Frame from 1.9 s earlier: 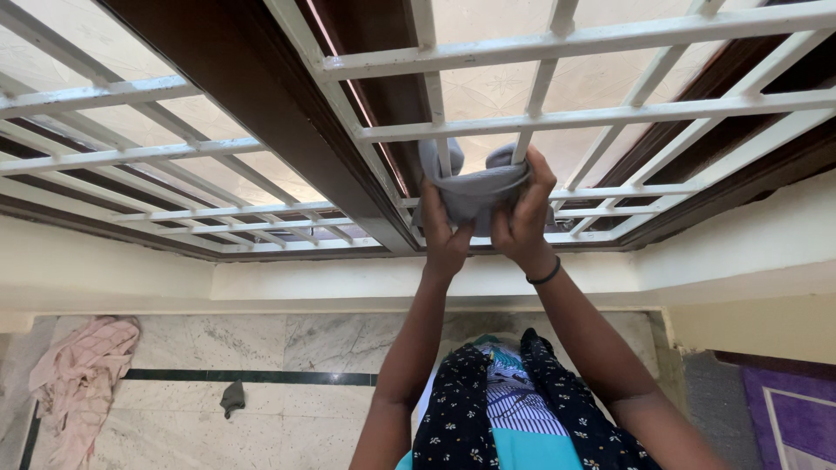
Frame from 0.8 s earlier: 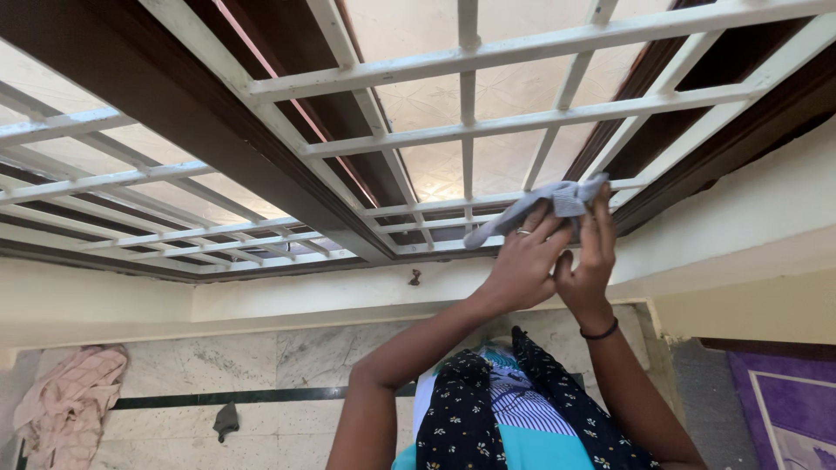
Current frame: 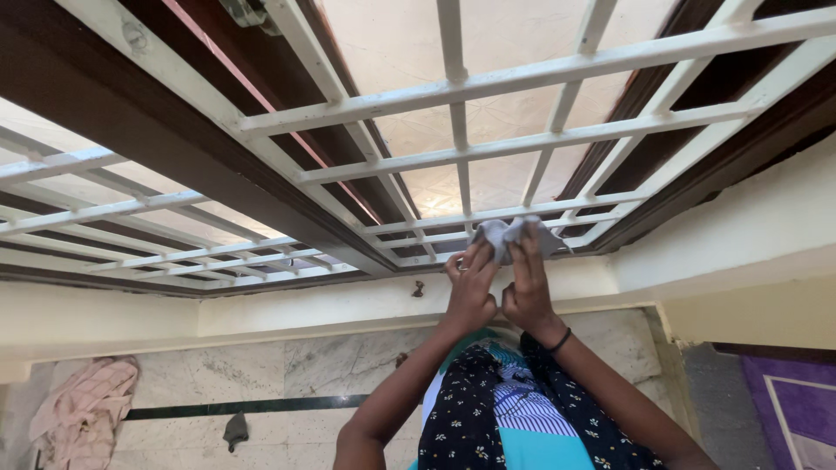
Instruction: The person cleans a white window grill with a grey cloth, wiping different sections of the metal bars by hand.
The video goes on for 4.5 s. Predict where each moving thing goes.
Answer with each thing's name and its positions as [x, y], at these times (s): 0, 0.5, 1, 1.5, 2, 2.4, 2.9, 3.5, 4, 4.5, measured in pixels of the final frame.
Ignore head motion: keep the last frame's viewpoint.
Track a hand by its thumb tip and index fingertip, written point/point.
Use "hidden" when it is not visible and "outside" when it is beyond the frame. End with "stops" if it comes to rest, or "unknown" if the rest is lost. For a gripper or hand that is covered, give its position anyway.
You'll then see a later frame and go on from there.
grey cloth: [511, 236] [409, 248] [491, 242] [571, 239] [438, 251] [424, 244] [499, 246] [541, 239] [446, 246] [426, 256]
left hand: [489, 294]/[502, 257] [402, 310]/[397, 267] [481, 303]/[494, 257] [534, 303]/[548, 245] [439, 314]/[408, 249] [433, 308]/[429, 250] [498, 311]/[508, 258] [518, 313]/[533, 238] [433, 305]/[447, 244] [409, 317]/[413, 253]
right hand: [518, 282]/[510, 237] [426, 292]/[401, 257] [519, 275]/[502, 243] [587, 270]/[575, 234] [487, 289]/[470, 245] [467, 283]/[444, 251] [539, 277]/[521, 242] [568, 277]/[562, 234] [486, 283]/[463, 245] [464, 291]/[447, 244]

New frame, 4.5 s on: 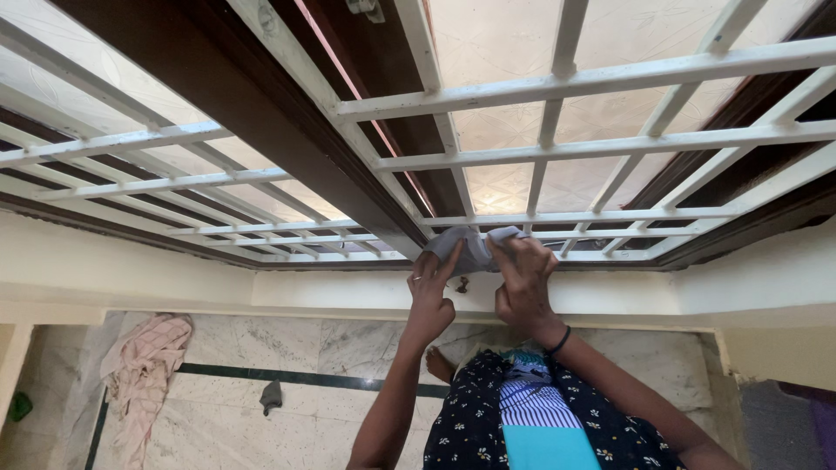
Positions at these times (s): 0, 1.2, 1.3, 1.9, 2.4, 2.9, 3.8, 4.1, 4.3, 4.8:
grey cloth: [470, 248] [609, 241] [635, 239] [540, 242] [442, 252] [463, 252] [607, 243] [632, 241] [599, 244] [452, 243]
left hand: [446, 308]/[458, 245] [583, 300]/[618, 246] [598, 301]/[636, 246] [518, 306]/[537, 254] [436, 314]/[443, 262] [467, 312]/[472, 257] [578, 309]/[608, 255] [598, 306]/[631, 252] [569, 305]/[595, 252] [447, 305]/[450, 256]
right hand: [506, 288]/[493, 239] [641, 273]/[633, 239] [657, 273]/[652, 240] [561, 283]/[548, 244] [464, 275]/[445, 251] [499, 279]/[475, 250] [631, 280]/[622, 247] [649, 273]/[647, 242] [613, 278]/[608, 243] [474, 283]/[453, 242]

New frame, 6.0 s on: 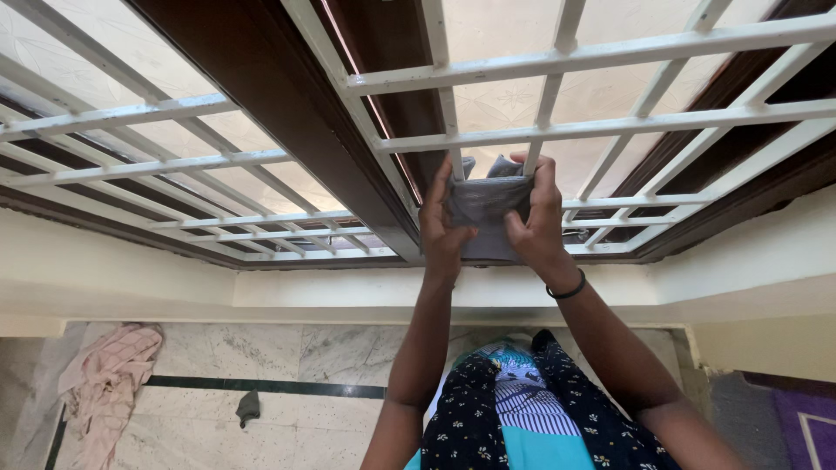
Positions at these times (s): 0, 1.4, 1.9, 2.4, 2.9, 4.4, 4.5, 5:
grey cloth: [489, 209] [491, 197] [491, 198] [487, 198] [481, 183] [536, 190] [537, 190] [533, 177]
left hand: [472, 234]/[450, 153] [483, 222]/[473, 156] [483, 223]/[473, 155] [481, 224]/[469, 158] [477, 207]/[461, 133] [519, 225]/[512, 148] [516, 222]/[519, 150] [522, 193]/[515, 128]
right hand: [515, 211]/[517, 159] [520, 199]/[523, 167] [523, 199]/[523, 165] [522, 202]/[519, 166] [508, 186]/[510, 146] [569, 210]/[585, 147] [564, 202]/[569, 151] [558, 175]/[576, 118]

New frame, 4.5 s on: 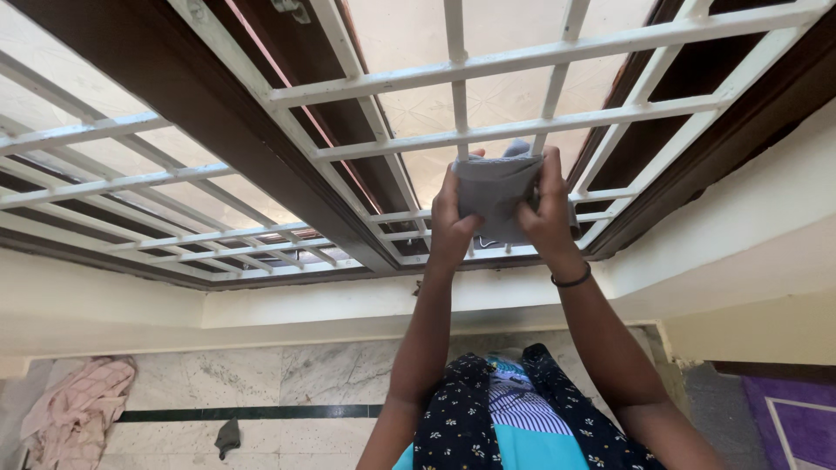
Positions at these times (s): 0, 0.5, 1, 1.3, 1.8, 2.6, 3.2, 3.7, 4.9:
grey cloth: [498, 191] [492, 178] [491, 190] [493, 188] [567, 222] [540, 170] [549, 174] [496, 235] [490, 202]
left hand: [479, 222]/[478, 154] [483, 194]/[472, 134] [478, 215]/[476, 164] [480, 221]/[443, 161] [511, 275]/[488, 197] [534, 193]/[528, 145] [528, 217]/[512, 139] [474, 296]/[442, 228] [474, 251]/[447, 159]
right hand: [524, 201]/[525, 153] [516, 176]/[527, 121] [515, 202]/[521, 157] [510, 220]/[544, 147] [609, 262]/[659, 195] [564, 175]/[581, 132] [565, 199]/[604, 135] [529, 257]/[561, 192] [531, 226]/[536, 159]

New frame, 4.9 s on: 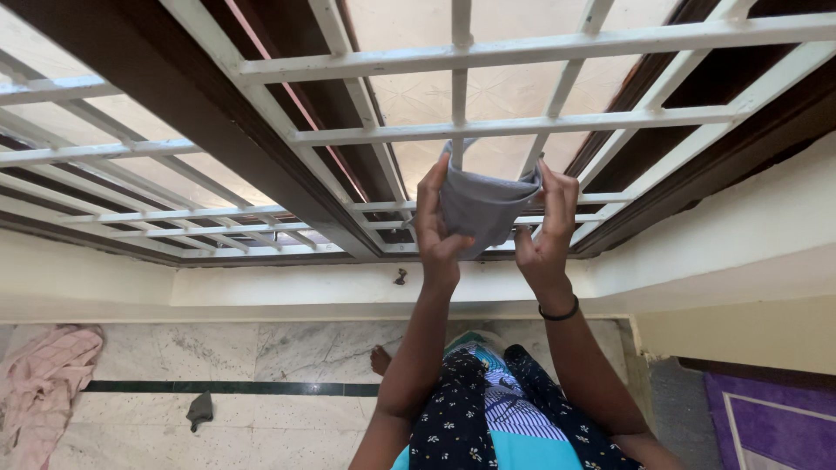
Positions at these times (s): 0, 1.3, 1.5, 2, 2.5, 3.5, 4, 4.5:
grey cloth: [486, 204] [491, 173] [496, 141] [485, 190] [480, 242] [481, 183] stops
left hand: [466, 256]/[443, 155] [476, 195]/[473, 139] [488, 185]/[462, 108] [466, 248]/[441, 151] [431, 305]/[395, 217] [469, 208]/[467, 160] [469, 209]/[467, 151] [465, 211]/[465, 148]
right hand: [526, 230]/[537, 161] [518, 182]/[525, 130] [517, 167]/[539, 109] [507, 214]/[540, 137] [532, 283]/[572, 232] [511, 190]/[514, 155] stops

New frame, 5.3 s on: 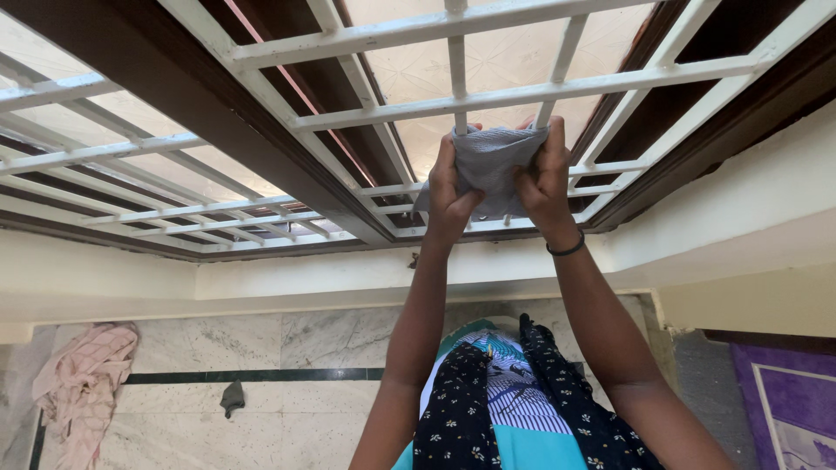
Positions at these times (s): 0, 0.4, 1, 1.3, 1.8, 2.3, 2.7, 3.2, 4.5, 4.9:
grey cloth: [494, 164] [492, 167] [492, 167] [492, 167] [492, 191] [432, 199] [420, 220] [463, 194] [591, 204] [568, 205]
left hand: [480, 199]/[477, 129] [480, 200]/[476, 131] [479, 201]/[476, 133] [478, 203]/[474, 134] [465, 227]/[455, 155] [445, 271]/[446, 215] [416, 284]/[411, 220] [426, 263]/[434, 206] [536, 263]/[569, 217] [515, 273]/[550, 222]
right hand: [524, 169]/[526, 133] [524, 170]/[526, 134] [524, 172]/[524, 136] [525, 172]/[524, 138] [510, 205]/[545, 148] [462, 259]/[448, 204] [478, 260]/[459, 218] [472, 236]/[446, 194] [609, 245]/[602, 200] [586, 247]/[576, 209]

